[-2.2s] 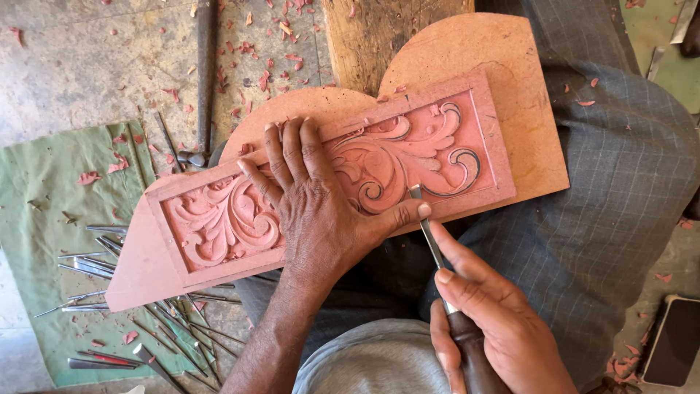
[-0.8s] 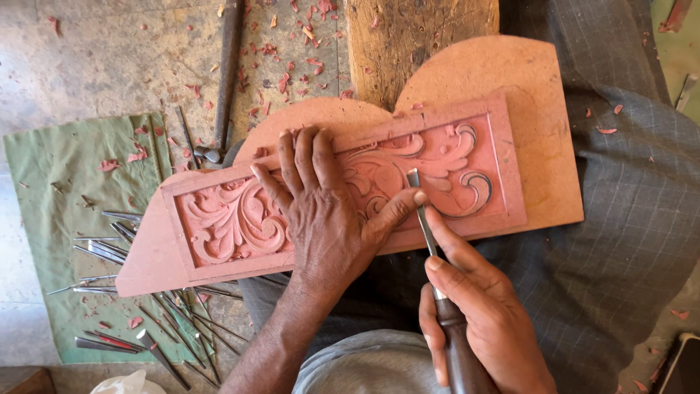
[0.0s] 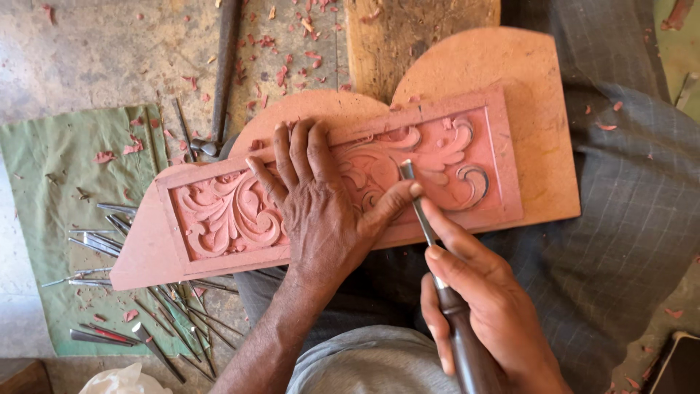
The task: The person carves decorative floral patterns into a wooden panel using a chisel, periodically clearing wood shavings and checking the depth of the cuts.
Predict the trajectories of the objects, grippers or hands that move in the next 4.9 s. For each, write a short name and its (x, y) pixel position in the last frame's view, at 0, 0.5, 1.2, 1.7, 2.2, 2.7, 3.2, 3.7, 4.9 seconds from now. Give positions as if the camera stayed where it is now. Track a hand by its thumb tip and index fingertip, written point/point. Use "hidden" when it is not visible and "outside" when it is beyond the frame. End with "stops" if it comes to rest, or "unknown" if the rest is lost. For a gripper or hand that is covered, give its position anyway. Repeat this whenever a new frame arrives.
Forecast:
chisel with dark wooden handle: (443, 286) (454, 303) (463, 302) (467, 299) (473, 306) (465, 292) (468, 293) (467, 291) (469, 268)
pink carved floral panel on backing board: (339, 184) (335, 186) (330, 189) (327, 189) (331, 191) (331, 191) (330, 192) (327, 190) (320, 194)
left hand: (415, 192)/(310, 123) (421, 206)/(306, 129) (419, 202)/(302, 131) (420, 207)/(301, 134) (424, 211)/(307, 135) (418, 198)/(307, 133) (420, 200)/(306, 132) (416, 196)/(303, 131) (383, 174)/(301, 131)
right hand: (441, 259)/(421, 211) (448, 274)/(433, 226) (453, 270)/(434, 229) (457, 266)/(435, 227) (467, 278)/(444, 236) (455, 259)/(434, 220) (459, 264)/(439, 225) (452, 262)/(430, 220) (448, 238)/(427, 197)

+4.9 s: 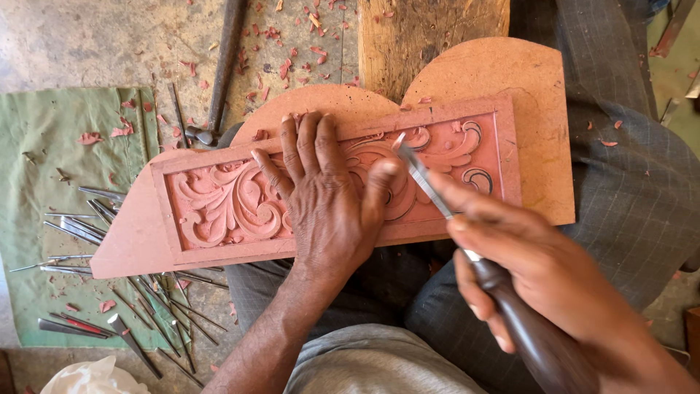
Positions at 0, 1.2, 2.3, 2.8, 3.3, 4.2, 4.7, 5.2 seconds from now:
chisel with dark wooden handle: (479, 262) (451, 318) (453, 300) (464, 303) (467, 295) (484, 303) (453, 316) (441, 300)
left hand: (399, 166)/(319, 118) (438, 231)/(318, 122) (430, 210)/(320, 121) (434, 211)/(320, 120) (429, 203)/(319, 120) (437, 240)/(317, 121) (437, 234)/(317, 120) (430, 213)/(315, 117)
right hand: (463, 230)/(438, 192) (457, 292)/(432, 243) (459, 270)/(432, 223) (467, 272)/(436, 226) (468, 267)/(439, 221) (488, 279)/(460, 224) (461, 289)/(436, 248) (447, 275)/(430, 223)

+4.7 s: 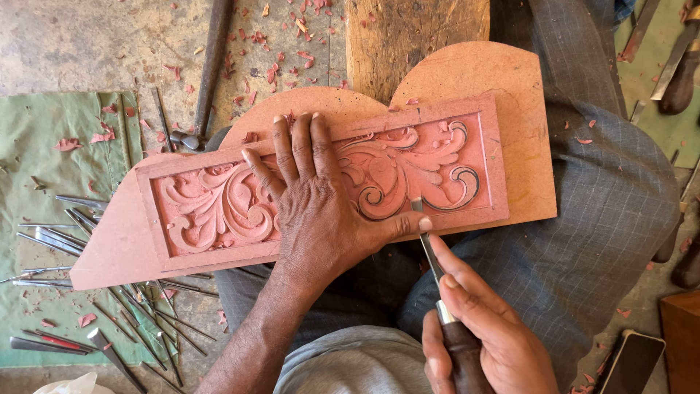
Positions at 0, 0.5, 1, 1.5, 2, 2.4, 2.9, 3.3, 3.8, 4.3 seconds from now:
chisel with dark wooden handle: (446, 312) (434, 296) (440, 307) (442, 300) (448, 301) (451, 303) (446, 287) (459, 313) (451, 313) (527, 275)
left hand: (428, 231)/(306, 120) (420, 211)/(305, 118) (422, 216)/(307, 121) (421, 210)/(302, 121) (420, 211)/(303, 124) (419, 213)/(303, 124) (412, 198)/(300, 124) (431, 252)/(305, 124) (432, 234)/(306, 124) (421, 189)/(293, 87)
right hand: (454, 285)/(427, 246) (439, 271)/(421, 222) (445, 278)/(422, 233) (445, 265)/(420, 219) (451, 270)/(422, 225) (453, 272)/(424, 225) (448, 253)/(422, 215) (468, 287)/(442, 235) (457, 286)/(426, 238) (546, 257)/(523, 186)

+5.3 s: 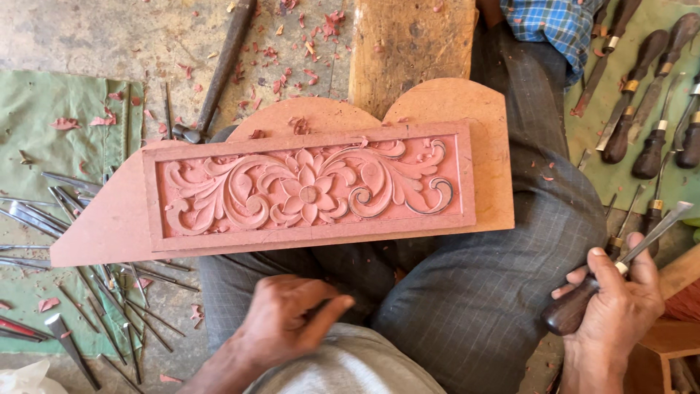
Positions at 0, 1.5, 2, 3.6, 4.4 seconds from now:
chisel with dark wooden handle: (618, 268) (596, 271) (599, 276) (399, 284) (488, 316)
pink carved floral panel on backing board: (310, 186) (300, 181) (293, 196) (293, 196) (294, 185)
left hand: (350, 307)/(339, 308) (113, 150)/(36, 132) (449, 268)/(388, 172) (277, 267)/(291, 264) (396, 260)/(302, 172)
right hand: (597, 252)/(631, 229) (551, 279)/(624, 245) (552, 288)/(608, 256) (410, 305)/(404, 266) (494, 369)/(508, 316)

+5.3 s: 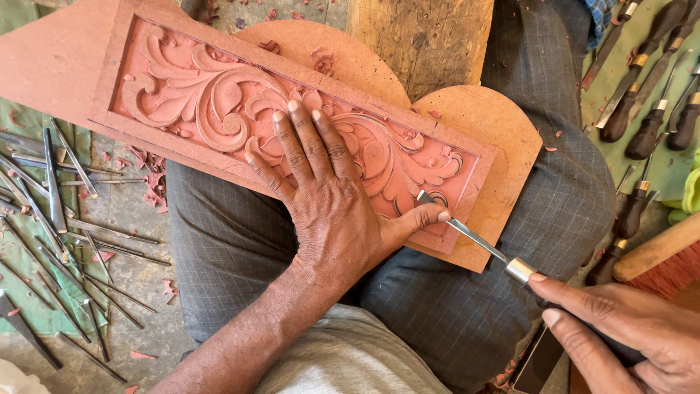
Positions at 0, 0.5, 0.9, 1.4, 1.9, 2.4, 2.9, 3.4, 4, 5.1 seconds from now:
chisel with dark wooden handle: (524, 273) (525, 270) (527, 265) (526, 262) (504, 259) (517, 267) (533, 250) (514, 263) (505, 277) (505, 275)
right hand: (547, 306)/(540, 270) (552, 305)/(542, 268) (558, 300)/(544, 262) (558, 296)/(544, 258) (513, 296)/(518, 260) (544, 296)/(542, 263) (569, 274)/(551, 242) (532, 290)/(527, 261) (529, 304)/(530, 271) (528, 307)/(526, 269)

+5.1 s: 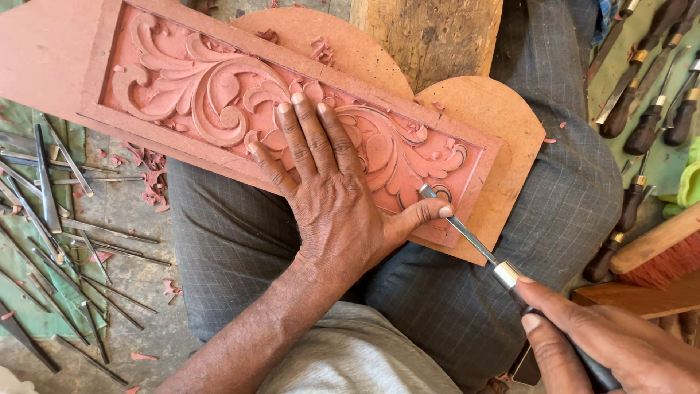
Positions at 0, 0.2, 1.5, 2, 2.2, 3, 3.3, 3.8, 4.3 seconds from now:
chisel with dark wooden handle: (510, 278) (513, 274) (500, 277) (491, 225) (489, 271) (477, 228) (475, 268) (477, 267) (461, 253)
pink carved floral panel on backing board: (302, 127) (304, 125) (314, 125) (326, 127) (325, 124) (332, 121) (322, 117) (330, 124) (334, 125)
left hand: (444, 210)/(316, 106) (444, 208)/(316, 107) (444, 208)/(325, 99) (425, 191)/(330, 102) (440, 210)/(332, 93) (417, 181)/(331, 97) (436, 200)/(335, 90) (437, 194)/(337, 94) (426, 181)/(335, 92)
right hand: (533, 312)/(531, 273) (535, 303)/(534, 263) (521, 308)/(523, 276) (503, 274)/(519, 247) (500, 295)/(508, 260) (478, 268)/(492, 243) (491, 295)/(501, 264) (491, 296)/(504, 264) (466, 292)/(485, 261)

